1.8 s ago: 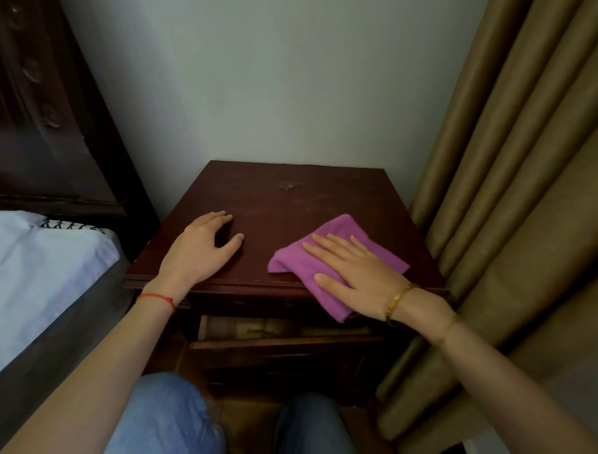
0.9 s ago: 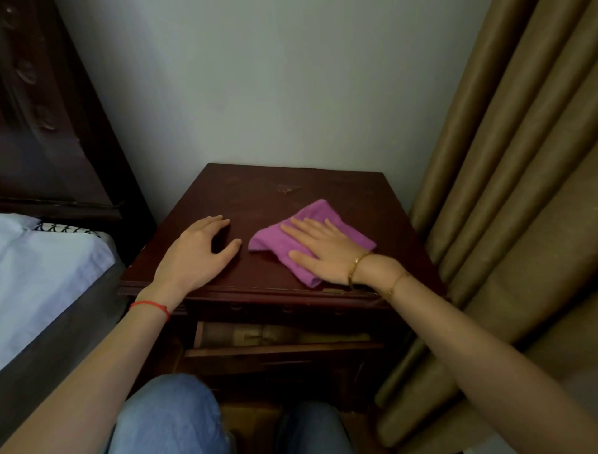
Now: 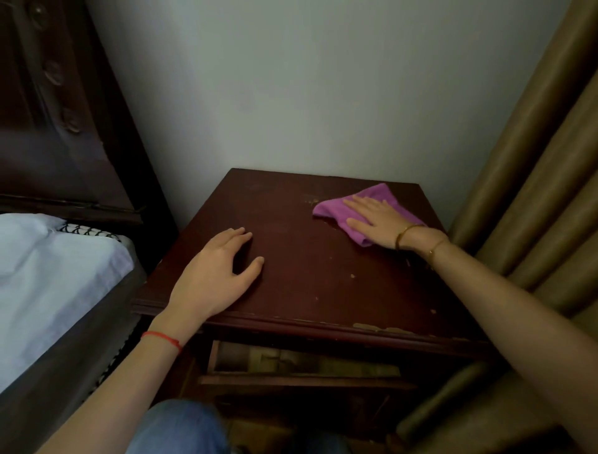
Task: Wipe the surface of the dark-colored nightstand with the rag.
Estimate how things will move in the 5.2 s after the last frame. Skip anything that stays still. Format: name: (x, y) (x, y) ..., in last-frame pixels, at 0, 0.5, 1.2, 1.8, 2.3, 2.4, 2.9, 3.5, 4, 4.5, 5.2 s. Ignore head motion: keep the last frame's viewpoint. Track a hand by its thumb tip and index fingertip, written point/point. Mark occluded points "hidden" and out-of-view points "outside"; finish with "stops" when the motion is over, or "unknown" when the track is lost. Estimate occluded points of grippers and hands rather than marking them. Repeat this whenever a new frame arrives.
purple rag: (366, 214) (278, 209) (259, 182) (329, 195) (376, 234) (388, 229) (422, 259) (410, 259) (411, 253) (366, 241) (338, 202)
right hand: (347, 219)/(346, 199) (264, 218)/(256, 197) (241, 190)/(241, 173) (311, 202)/(311, 183) (356, 247)/(347, 218) (366, 238)/(362, 212) (402, 267)/(393, 237) (387, 267)/(380, 235) (389, 262)/(384, 230) (347, 249)/(340, 222) (318, 208)/(319, 189)

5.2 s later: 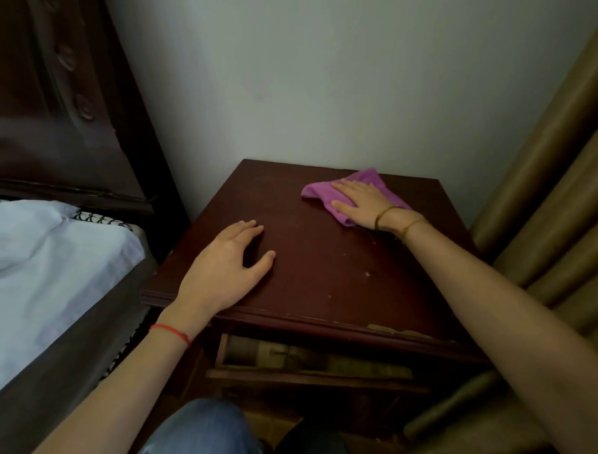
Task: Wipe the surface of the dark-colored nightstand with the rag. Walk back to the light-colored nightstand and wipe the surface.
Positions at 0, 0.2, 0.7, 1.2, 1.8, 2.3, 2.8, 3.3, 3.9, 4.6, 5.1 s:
purple rag: (353, 197) (337, 215) (348, 222) (390, 118) hidden hidden hidden hidden hidden hidden hidden
left hand: (273, 249)/(264, 220) (274, 250)/(263, 221) (268, 244)/(262, 220) (121, 88)/(138, 80) unknown
right hand: (332, 203)/(334, 183) (320, 222)/(313, 200) (332, 225)/(327, 208) (388, 109)/(376, 93) unknown

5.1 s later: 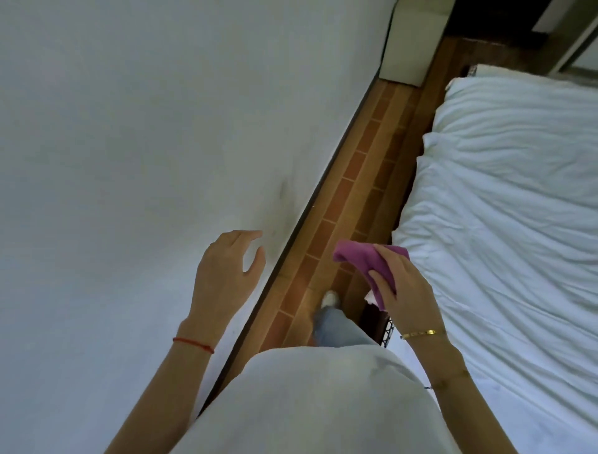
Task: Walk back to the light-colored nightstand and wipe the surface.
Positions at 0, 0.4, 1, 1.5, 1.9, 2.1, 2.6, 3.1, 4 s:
purple rag: (373, 264) (421, 153) (452, 29) outside outside outside outside outside outside
left hand: (260, 250)/(258, 236) (340, 116)/(333, 117) (392, 0)/(388, 5) outside outside outside outside outside outside
right hand: (373, 271)/(377, 247) (421, 158)/(428, 142) (454, 31)/(460, 21) outside outside outside outside outside outside

